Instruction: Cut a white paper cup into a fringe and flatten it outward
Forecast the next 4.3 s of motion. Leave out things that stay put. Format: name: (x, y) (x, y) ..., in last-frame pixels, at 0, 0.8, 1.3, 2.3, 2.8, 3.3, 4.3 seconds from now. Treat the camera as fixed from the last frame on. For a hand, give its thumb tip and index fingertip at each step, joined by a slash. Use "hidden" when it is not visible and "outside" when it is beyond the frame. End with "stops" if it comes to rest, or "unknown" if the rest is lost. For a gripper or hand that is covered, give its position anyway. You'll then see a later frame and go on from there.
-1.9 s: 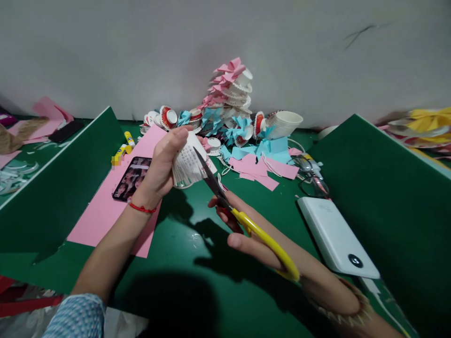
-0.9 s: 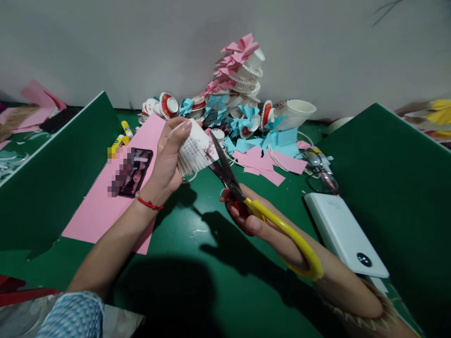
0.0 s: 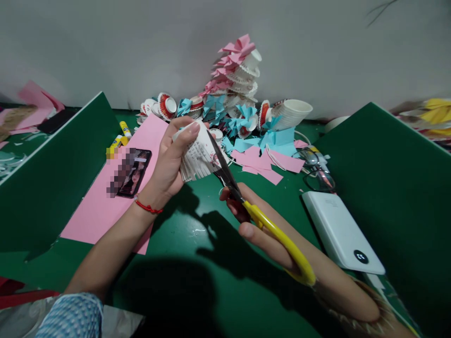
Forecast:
left hand: (198, 120)/(193, 126) (191, 116)/(191, 126) (189, 108)/(186, 121) (192, 119)/(189, 126) (190, 117)/(189, 126) (191, 120)/(189, 127) (193, 118)/(192, 129)
right hand: (235, 223)/(220, 203) (237, 222)/(223, 206) (237, 227)/(222, 208) (236, 220)/(223, 209) (236, 215)/(223, 211) (233, 212)/(226, 215) (225, 210)/(232, 223)

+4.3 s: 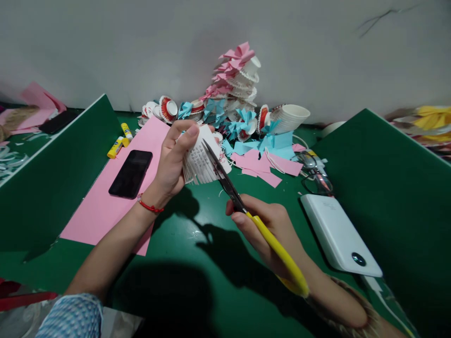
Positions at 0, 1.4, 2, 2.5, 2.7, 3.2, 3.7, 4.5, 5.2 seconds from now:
white printed paper cup with fringe: (201, 156) (191, 147) (196, 152) (195, 151) (196, 151) (196, 152) (197, 153) (198, 154) (200, 155)
left hand: (196, 121)/(195, 132) (182, 109)/(184, 121) (196, 118)/(191, 126) (190, 116)/(187, 126) (191, 116)/(186, 126) (193, 118)/(190, 126) (191, 119)/(187, 128) (193, 122)/(190, 130) (197, 122)/(189, 132)
right hand: (227, 211)/(232, 224) (233, 238)/(218, 212) (237, 234)/(221, 211) (238, 234)/(222, 212) (239, 234)/(223, 213) (240, 230)/(225, 217) (239, 226)/(223, 216) (234, 217)/(228, 222) (229, 215)/(234, 227)

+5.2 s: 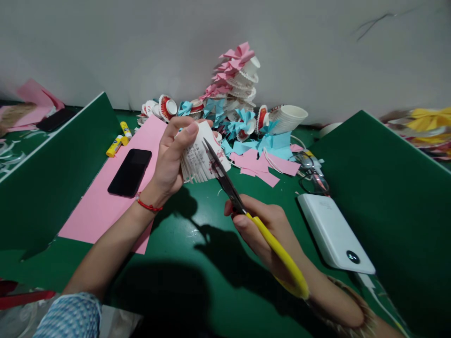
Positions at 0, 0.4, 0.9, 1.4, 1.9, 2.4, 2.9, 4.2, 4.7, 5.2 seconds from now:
right hand: (229, 213)/(232, 225) (228, 212)/(236, 227) (227, 212)/(235, 229) (226, 209)/(238, 229) (223, 210)/(234, 226) (232, 236)/(220, 211) (238, 235)/(225, 214) (234, 234)/(221, 210) (233, 230)/(220, 209) (234, 230)/(221, 210)

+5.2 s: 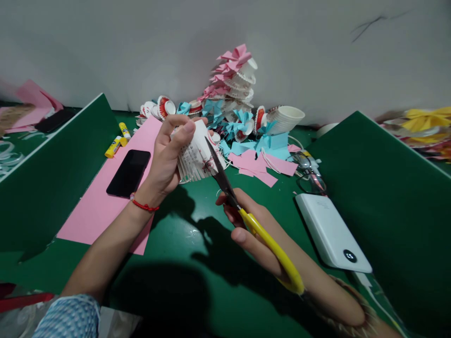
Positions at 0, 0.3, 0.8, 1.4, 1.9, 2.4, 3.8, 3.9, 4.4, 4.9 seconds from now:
white printed paper cup with fringe: (195, 152) (195, 152) (196, 152) (197, 153) (197, 153) (198, 154) (198, 154) (198, 154) (197, 154) (184, 144)
left hand: (194, 118)/(188, 128) (193, 121)/(189, 128) (195, 121)/(189, 129) (198, 124)/(189, 132) (199, 124)/(189, 132) (198, 125)/(188, 133) (201, 127)/(190, 132) (202, 128)/(190, 132) (207, 130)/(193, 129) (186, 116)/(176, 121)
right hand: (231, 230)/(219, 210) (232, 226)/(218, 210) (234, 223)/(220, 213) (233, 215)/(223, 217) (228, 216)/(227, 221) (225, 214)/(231, 225) (222, 209)/(233, 226) (222, 209)/(232, 225) (216, 211)/(224, 217) (215, 238)/(214, 214)

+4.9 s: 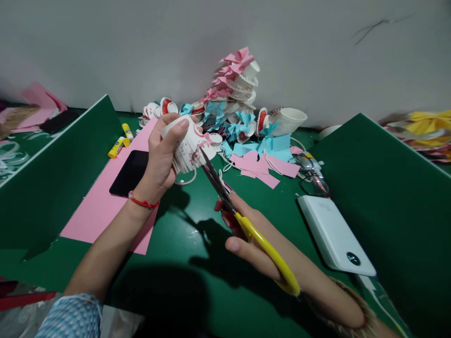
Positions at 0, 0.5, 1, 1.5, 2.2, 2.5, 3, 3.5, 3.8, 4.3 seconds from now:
white printed paper cup with fringe: (187, 145) (195, 152) (199, 155) (200, 155) (200, 155) (201, 155) stops
yellow-handled scissors: (240, 219) (246, 219) (247, 217) (247, 217) (248, 218) stops
left hand: (190, 117)/(180, 122) (201, 125)/(191, 126) (207, 129)/(195, 128) (208, 129)/(195, 129) (206, 126)/(196, 132) (203, 124)/(195, 132) (199, 127)/(195, 133) (201, 127)/(197, 134) (201, 125)/(197, 134) (202, 123)/(197, 133)
right hand: (219, 237)/(216, 215) (231, 241)/(218, 216) (231, 237)/(221, 214) (232, 234)/(223, 215) (235, 230)/(224, 215) (237, 230)/(223, 215) (235, 222)/(224, 217) (234, 218)/(226, 220) (232, 215)/(229, 223) (228, 213)/(233, 227)

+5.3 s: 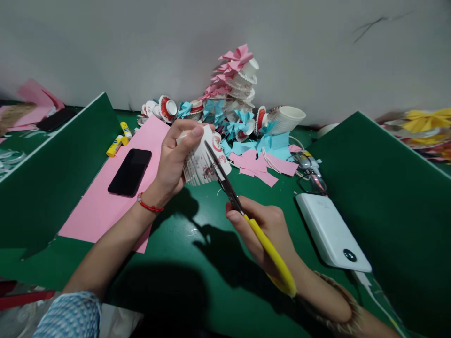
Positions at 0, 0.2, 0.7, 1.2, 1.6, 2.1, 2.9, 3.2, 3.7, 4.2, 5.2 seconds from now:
white printed paper cup with fringe: (202, 156) (202, 156) (202, 156) (196, 154) (191, 148) (196, 154) stops
left hand: (204, 123)/(199, 132) (201, 125)/(199, 133) (202, 124)/(198, 134) (199, 121)/(192, 132) (191, 115)/(183, 124) (201, 124)/(189, 130) (202, 126)/(191, 132) stops
right hand: (220, 208)/(238, 227) (221, 207)/(239, 228) (221, 207)/(239, 227) (218, 224)/(219, 211) (226, 227)/(217, 213) (228, 227)/(219, 210) (227, 221)/(218, 208) (227, 222)/(219, 209) (228, 214)/(221, 212) (229, 213)/(225, 216) (223, 208)/(232, 224)

